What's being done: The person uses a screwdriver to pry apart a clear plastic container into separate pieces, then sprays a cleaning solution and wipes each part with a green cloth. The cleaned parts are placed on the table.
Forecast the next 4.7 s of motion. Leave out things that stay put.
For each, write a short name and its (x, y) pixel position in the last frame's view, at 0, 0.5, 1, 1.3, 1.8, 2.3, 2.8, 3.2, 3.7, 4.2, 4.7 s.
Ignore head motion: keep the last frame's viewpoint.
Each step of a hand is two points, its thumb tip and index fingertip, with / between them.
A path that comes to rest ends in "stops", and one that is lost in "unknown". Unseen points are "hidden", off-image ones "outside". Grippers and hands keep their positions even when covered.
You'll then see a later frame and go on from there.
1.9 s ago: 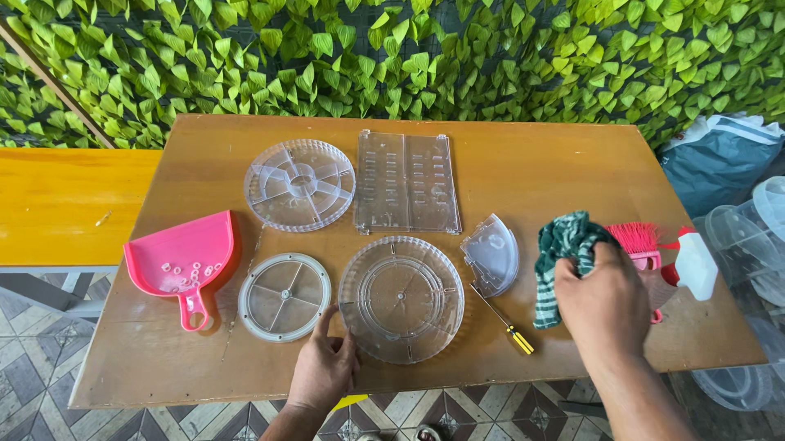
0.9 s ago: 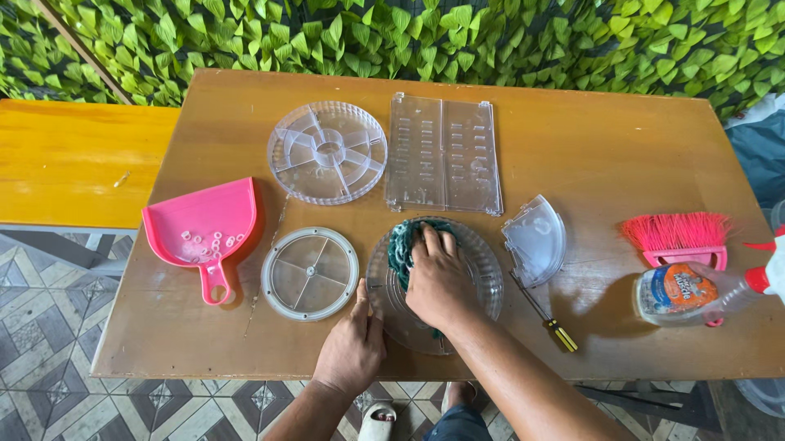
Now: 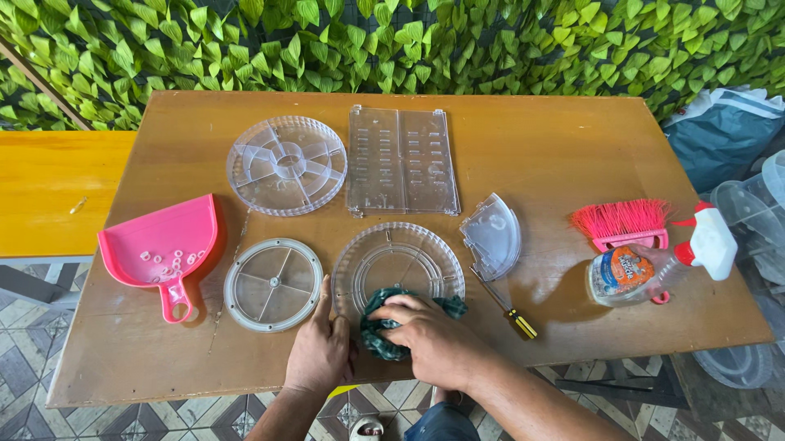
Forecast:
green checkered cloth: (390, 318) (389, 300) (381, 244) (419, 249) (413, 325) (369, 329) (356, 311) (381, 279) (377, 279) (375, 279) (418, 286)
clear round plastic tray with ribbed rim: (399, 285) (407, 287) (405, 289) (405, 293) (408, 297) stops
left hand: (345, 338)/(344, 315) (357, 314)/(331, 274) (354, 315)/(330, 278) (354, 312)/(331, 277) (354, 310)/(334, 279) (344, 314)/(345, 281) (341, 320)/(342, 292) (360, 306)/(342, 276) (358, 318)/(342, 277) (360, 319)/(339, 280) (356, 314)/(339, 280)
right hand: (416, 345)/(385, 344) (415, 313)/(398, 291) (397, 258)/(402, 244) (432, 273)/(442, 262) (422, 329)/(427, 332) (363, 323)/(384, 325) (372, 324)/(379, 319) (397, 285)/(406, 282) (402, 292)/(398, 285) (386, 290)/(387, 259) (429, 296)/(449, 296)

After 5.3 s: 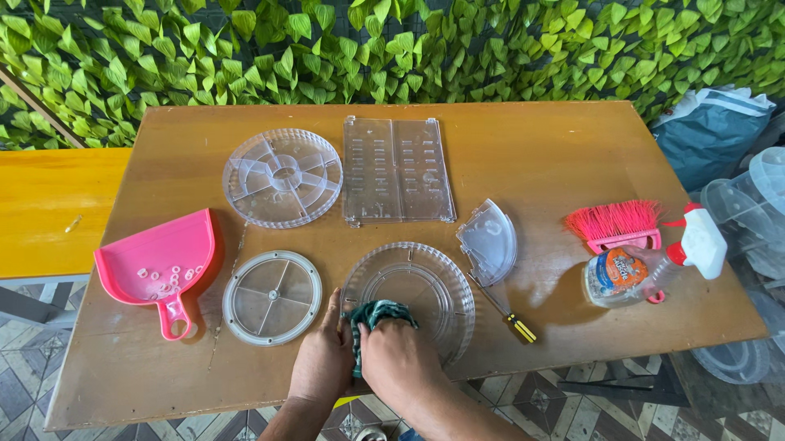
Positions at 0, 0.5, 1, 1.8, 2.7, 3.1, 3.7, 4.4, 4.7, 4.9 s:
green checkered cloth: (374, 318) (364, 336) (348, 300) (361, 271) (420, 269) (379, 321) (426, 317) (353, 309) (355, 290) (371, 272)
left hand: (350, 326)/(334, 291) (340, 334)/(331, 303) (354, 341)/(329, 302) (347, 310)/(338, 291) (349, 328)/(318, 293) (357, 328)/(314, 293) (339, 314)/(318, 286) (353, 350)/(327, 308) (357, 348)/(322, 305) (357, 351)/(333, 303)
right hand: (357, 329)/(382, 351) (379, 360)/(363, 327) (357, 316)/(353, 285) (368, 290)/(383, 255) (413, 283)/(433, 303) (385, 329)/(405, 347) (426, 330)/(447, 302) (373, 333)/(351, 305) (365, 297)/(364, 267) (384, 281)/(392, 257)

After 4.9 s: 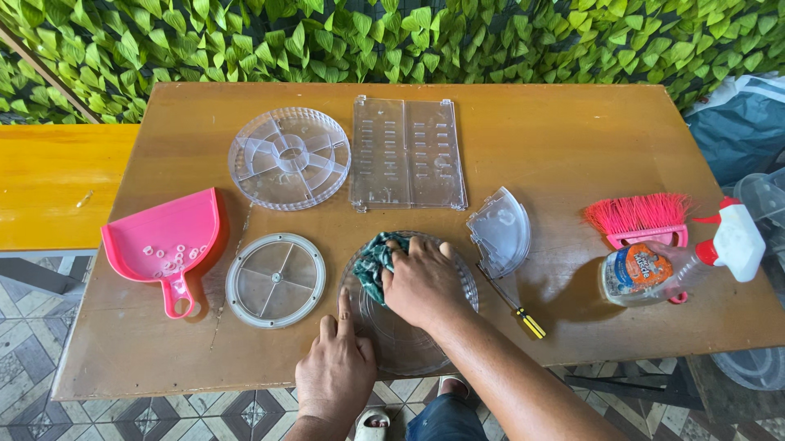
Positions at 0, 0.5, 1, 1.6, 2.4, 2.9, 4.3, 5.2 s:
green checkered cloth: (377, 261) (426, 292) (375, 334) (532, 338) (543, 313) (477, 313) (367, 306) (381, 277)
left hand: (359, 340)/(337, 291) (358, 341)/(336, 298) (367, 354)/(333, 293) (379, 384)/(362, 335) (335, 293)/(356, 306) (342, 294)/(335, 277) (378, 363)/(304, 286) (391, 305)/(364, 254)
right hand: (389, 271)/(399, 247) (428, 312)/(440, 330) (393, 336)/(401, 347) (557, 323)/(528, 327) (579, 302)/(550, 289) (500, 323)/(498, 314) (450, 290)/(461, 261) (452, 314)/(478, 281)

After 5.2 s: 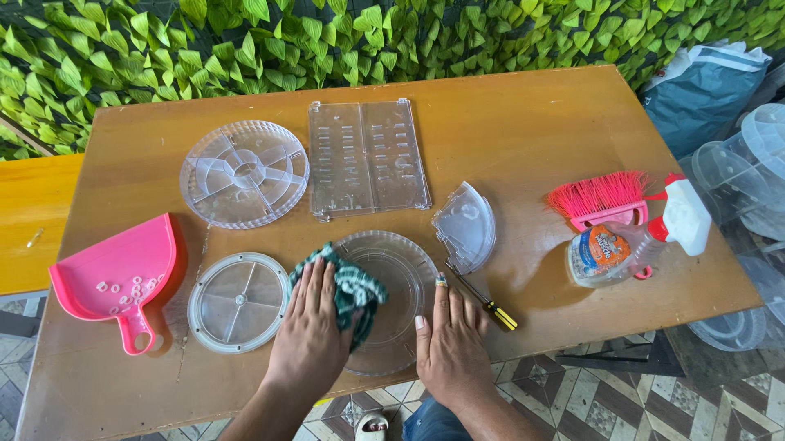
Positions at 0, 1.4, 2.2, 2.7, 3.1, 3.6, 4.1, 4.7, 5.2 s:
green checkered cloth: (346, 289) (364, 340) (355, 309) (341, 325) (330, 315) (362, 324) (407, 303) (363, 270) (371, 271)
clear round plastic tray with ribbed rim: (374, 300) (371, 297) (372, 271) (358, 272) (355, 276) (351, 287) (359, 285) stops
left hand: (358, 316)/(326, 268) (393, 376)/(352, 317) (368, 353)/(344, 293) (345, 367)/(330, 296) (339, 351)/(313, 289) (385, 370)/(359, 310) (352, 346)/(307, 294) (344, 339)/(308, 300) (341, 339)/(297, 301)
right hand: (419, 319)/(444, 282) (398, 288)/(421, 249) (409, 266)/(415, 229) (400, 285)/(417, 251) (391, 270)/(393, 234) (395, 287)/(401, 254) (407, 316)/(418, 267) (358, 288)/(348, 250) (360, 290)/(350, 253)

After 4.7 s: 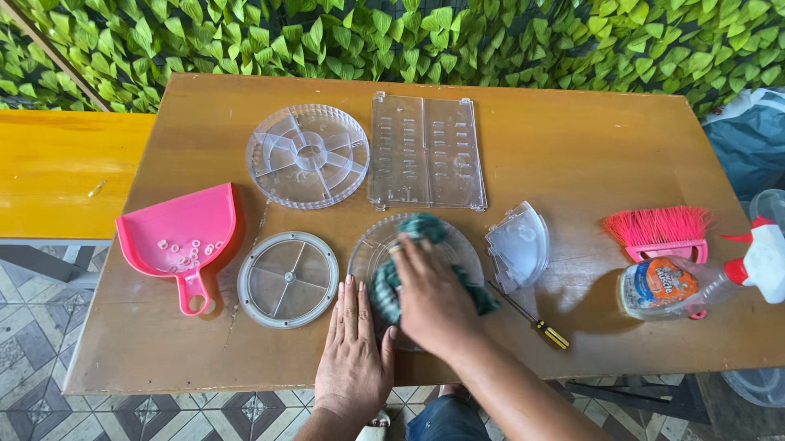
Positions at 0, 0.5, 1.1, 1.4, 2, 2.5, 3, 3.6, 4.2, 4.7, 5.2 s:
green checkered cloth: (415, 267) (422, 269) (447, 290) (440, 322) (372, 261) (419, 314) (472, 321) (475, 294) (468, 307) (488, 341) (502, 331)
clear round plastic tray with ribbed rim: (415, 281) (411, 280) (411, 284) (412, 285) (415, 282) (417, 286) (413, 298) (407, 295) (403, 306) (417, 291) (407, 325)
left hand: (390, 333)/(360, 288) (386, 332)/(349, 288) (388, 335)/(347, 291) (388, 335)/(349, 291) (388, 337)/(350, 293) (393, 343)/(347, 288) (383, 348)/(347, 297) (378, 350)/(348, 297) (363, 361)/(342, 305) (339, 317)/(321, 283) (348, 312)/(358, 323)
right hand: (408, 284)/(402, 245) (410, 287)/(403, 249) (437, 312)/(441, 268) (438, 347)/(438, 299) (366, 293)/(358, 252) (428, 343)/(416, 313) (483, 314)/(495, 299) (490, 285)/(496, 263) (479, 281)/(473, 285) (501, 300)/(483, 296) (493, 275)/(472, 294)

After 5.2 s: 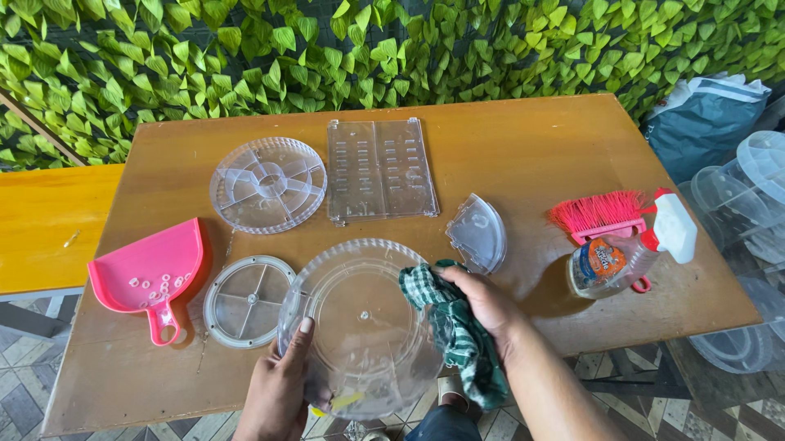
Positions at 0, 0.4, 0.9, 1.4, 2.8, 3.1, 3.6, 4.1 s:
green checkered cloth: (454, 321) (443, 318) (450, 338) (436, 323) (431, 345) (451, 319) (418, 329) (443, 331)
clear round plastic tray with ribbed rim: (364, 326) (366, 303) (366, 342) (375, 276) (359, 327) (386, 358) (386, 372) (369, 294)
left hand: (305, 319)/(320, 330) (289, 303)/(316, 306) (313, 327)/(317, 326) (300, 314)/(317, 305) (292, 331)/(303, 325) (326, 337)/(330, 321) (356, 333)/(347, 297) (305, 302)/(321, 306)
right hand: (439, 269)/(424, 289) (444, 273)/(426, 281) (439, 289)/(421, 308) (448, 277)/(429, 284) (442, 306)/(420, 308) (428, 289)/(420, 300) (382, 337)/(388, 325) (394, 360)/(371, 344)

